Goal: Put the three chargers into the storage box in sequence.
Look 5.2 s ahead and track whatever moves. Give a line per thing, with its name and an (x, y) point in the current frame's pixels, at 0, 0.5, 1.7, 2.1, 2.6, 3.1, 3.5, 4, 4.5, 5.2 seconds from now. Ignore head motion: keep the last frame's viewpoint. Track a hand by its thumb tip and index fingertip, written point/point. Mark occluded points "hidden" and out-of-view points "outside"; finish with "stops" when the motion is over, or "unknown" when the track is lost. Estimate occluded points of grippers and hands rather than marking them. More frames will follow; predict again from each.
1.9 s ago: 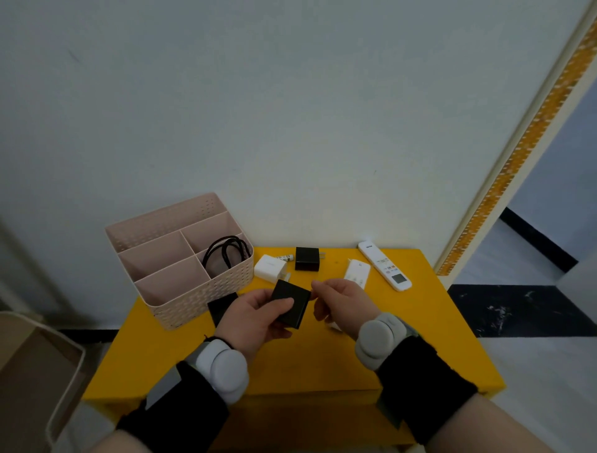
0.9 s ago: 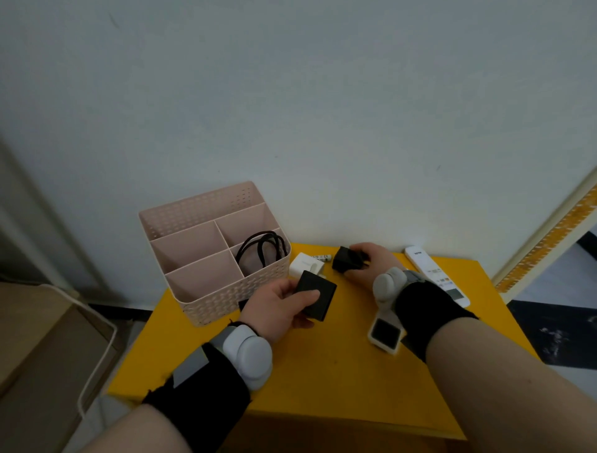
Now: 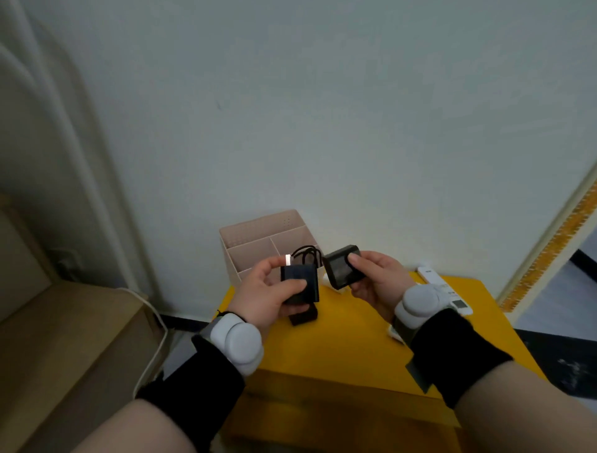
black charger: (300, 284) (257, 276) (257, 274) (257, 272) (266, 270) (268, 270) (274, 277) (266, 293) stops
black charger: (343, 266) (309, 251) (285, 260) (286, 260) hidden hidden hidden (284, 259) hidden hidden
left hand: (304, 283)/(295, 261) (259, 279)/(247, 260) (258, 277)/(247, 259) (259, 276)/(245, 261) (276, 279)/(263, 259) (275, 274)/(261, 252) (231, 250)/(239, 254) (227, 258)/(239, 265) (294, 281)/(304, 293) (322, 297)/(331, 308)
right hand: (347, 257)/(342, 259) (314, 248)/(311, 242) (289, 250)/(282, 253) (287, 247)/(286, 253) (264, 253)/(258, 235) (267, 263)/(259, 249) (279, 275)/(270, 259) (273, 282)/(267, 284) (345, 293)/(337, 293) (357, 307)/(357, 295)

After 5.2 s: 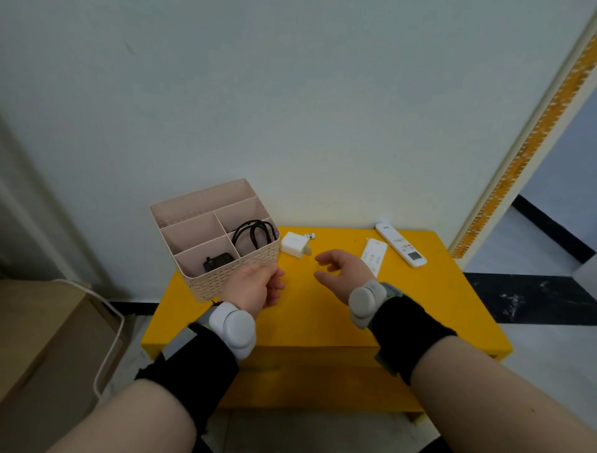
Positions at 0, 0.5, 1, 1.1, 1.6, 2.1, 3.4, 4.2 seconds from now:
black charger: hidden hidden hidden hidden hidden hidden (269, 275) (256, 227)
white charger: (295, 245) (294, 243) (300, 246) (303, 245) (300, 253) (284, 258) (205, 277) (193, 250)
left hand: (275, 265)/(284, 274) (281, 263)/(287, 270) (281, 261)/(286, 268) (283, 262)/(287, 269) (312, 271)/(298, 231) (285, 266)/(284, 241) (215, 273)/(204, 256) (203, 249)/(188, 231)
right hand: (314, 271)/(315, 259) (292, 257)/(301, 232) (299, 248)/(306, 235) (304, 246)/(310, 235) (301, 239)/(311, 228) (295, 253)/(292, 231) (261, 286)/(274, 262) (256, 225)/(262, 196)

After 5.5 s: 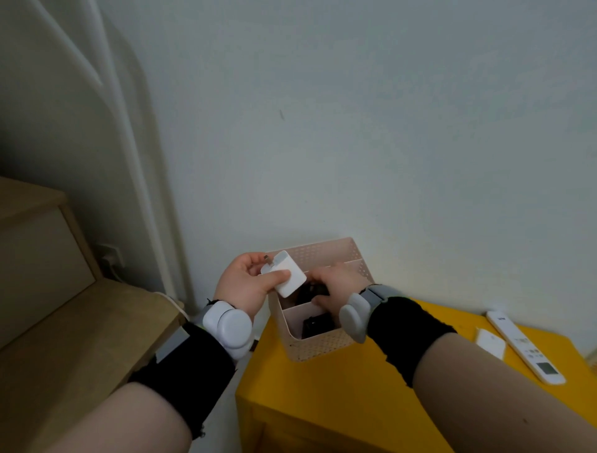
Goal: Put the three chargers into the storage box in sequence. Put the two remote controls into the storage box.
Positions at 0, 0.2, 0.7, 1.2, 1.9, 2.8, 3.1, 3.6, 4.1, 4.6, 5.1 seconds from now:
white charger: (285, 274) (284, 277) (303, 279) (344, 275) (358, 272) (343, 283) stops
long white remote in plastic wrap: (490, 346) (490, 346) (490, 346) (490, 346) (490, 346) (490, 346) (490, 346) (490, 346) (490, 346) (496, 370) (481, 327)
left hand: (288, 275)/(274, 260) (288, 278)/(273, 263) (309, 282)/(291, 258) (352, 273)/(331, 241) (298, 265)/(303, 275) (321, 271)/(324, 284) (363, 289)/(370, 304) (452, 345)/(460, 354) (457, 360)/(465, 363) (457, 366)/(467, 371) (409, 307)/(428, 328)
right hand: (313, 293)/(302, 276) (310, 296)/(301, 288) (324, 246)/(316, 246) (343, 263)/(335, 247) (362, 268)/(359, 254) (386, 269)/(383, 272) (423, 314)/(428, 324) (492, 365)/(488, 359) (461, 415)/(459, 363) (471, 395)/(467, 363) (559, 320)/(511, 318)

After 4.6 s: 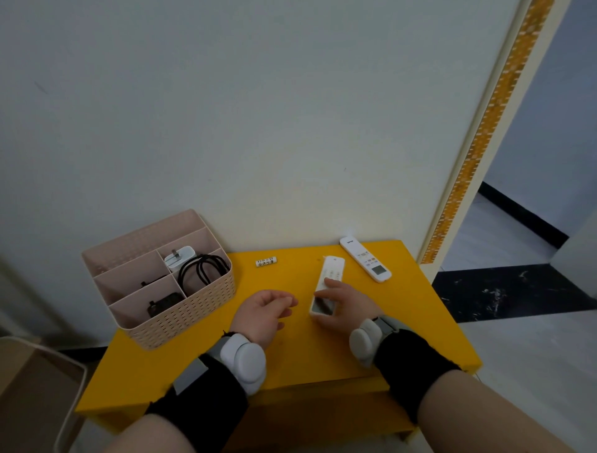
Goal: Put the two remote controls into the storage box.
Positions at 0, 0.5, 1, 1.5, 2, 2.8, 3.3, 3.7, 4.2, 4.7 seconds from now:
long white remote in plastic wrap: (327, 287) (296, 255) (291, 232) (263, 195) (248, 239) (310, 254) (297, 253) (258, 258) (152, 278) (81, 256)
white AUX remote: (366, 259) (366, 259) (366, 259) (366, 259) (366, 259) (364, 257) (364, 255) (314, 254) (220, 263) (144, 247)
left hand: (289, 296)/(295, 298) (225, 260)/(262, 272) (248, 225)/(305, 260) (281, 251)/(265, 213) (260, 233)/(275, 223) (310, 250)/(317, 249) (298, 248)/(306, 247) (266, 248)/(276, 248) (162, 260)/(184, 256) (105, 238)/(120, 229)
right hand: (311, 315)/(312, 289) (347, 229)/(317, 240) (351, 191)/(315, 211) (280, 169)/(261, 183) (263, 220)/(246, 226) (363, 273)/(381, 269) (372, 222)/(364, 231) (314, 199)/(298, 222) (216, 202)/(184, 227) (123, 194)/(117, 205)

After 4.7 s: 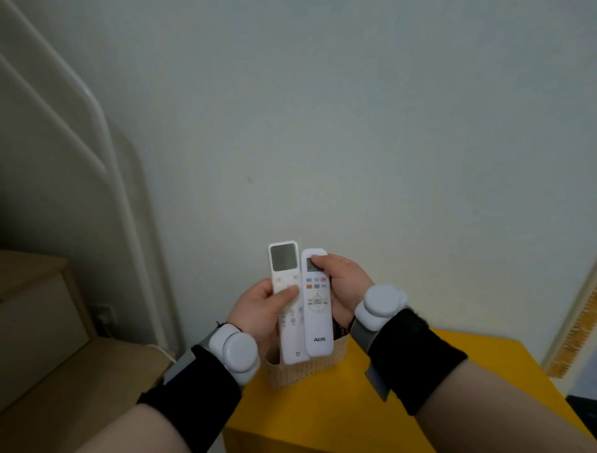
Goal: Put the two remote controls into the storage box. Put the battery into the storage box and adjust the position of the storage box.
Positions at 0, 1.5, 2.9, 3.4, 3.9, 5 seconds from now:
long white remote in plastic wrap: (290, 303) (278, 293) (296, 268) (302, 287) stops
white AUX remote: (317, 303) (316, 286) stops
left hand: (294, 291)/(298, 285) (281, 284)/(284, 281) (295, 253)/(291, 247) (302, 286)/(295, 278) (304, 252)/(292, 251) (367, 290)/(367, 302)
right hand: (311, 261)/(307, 269) (319, 277)/(313, 274) (366, 264)/(366, 249) (374, 293)/(370, 289) (383, 305)/(380, 300) (380, 338)/(374, 323)

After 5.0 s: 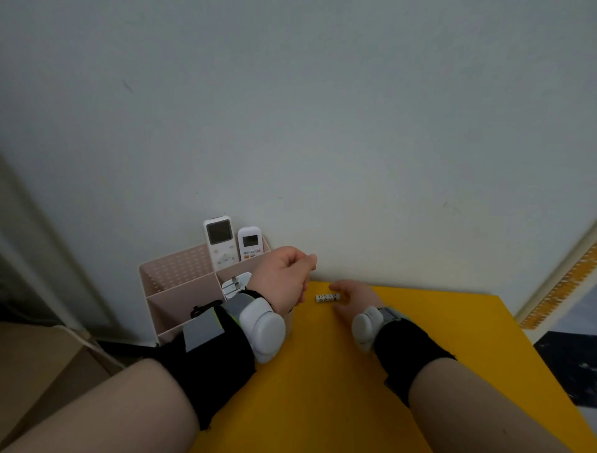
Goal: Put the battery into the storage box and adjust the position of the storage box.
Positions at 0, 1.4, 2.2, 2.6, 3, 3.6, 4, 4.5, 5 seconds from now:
small white battery: (327, 298) (294, 295) (274, 323) (278, 289) hidden hidden hidden hidden hidden
left hand: (312, 252)/(313, 268) (270, 309)/(288, 315) (247, 370)/(254, 346) (207, 367)/(218, 372) (195, 358)/(200, 370) (209, 361)/(210, 377) (188, 336)/(186, 355) (142, 309)/(134, 301) (148, 308)/(171, 316)
right hand: (336, 303)/(329, 284) (290, 322)/(283, 304) (260, 344)/(261, 350) (267, 298)/(271, 287) (253, 320)/(253, 312) (259, 328)/(252, 315) (305, 314)/(298, 304) (293, 299)/(303, 277) (286, 260)/(286, 272)

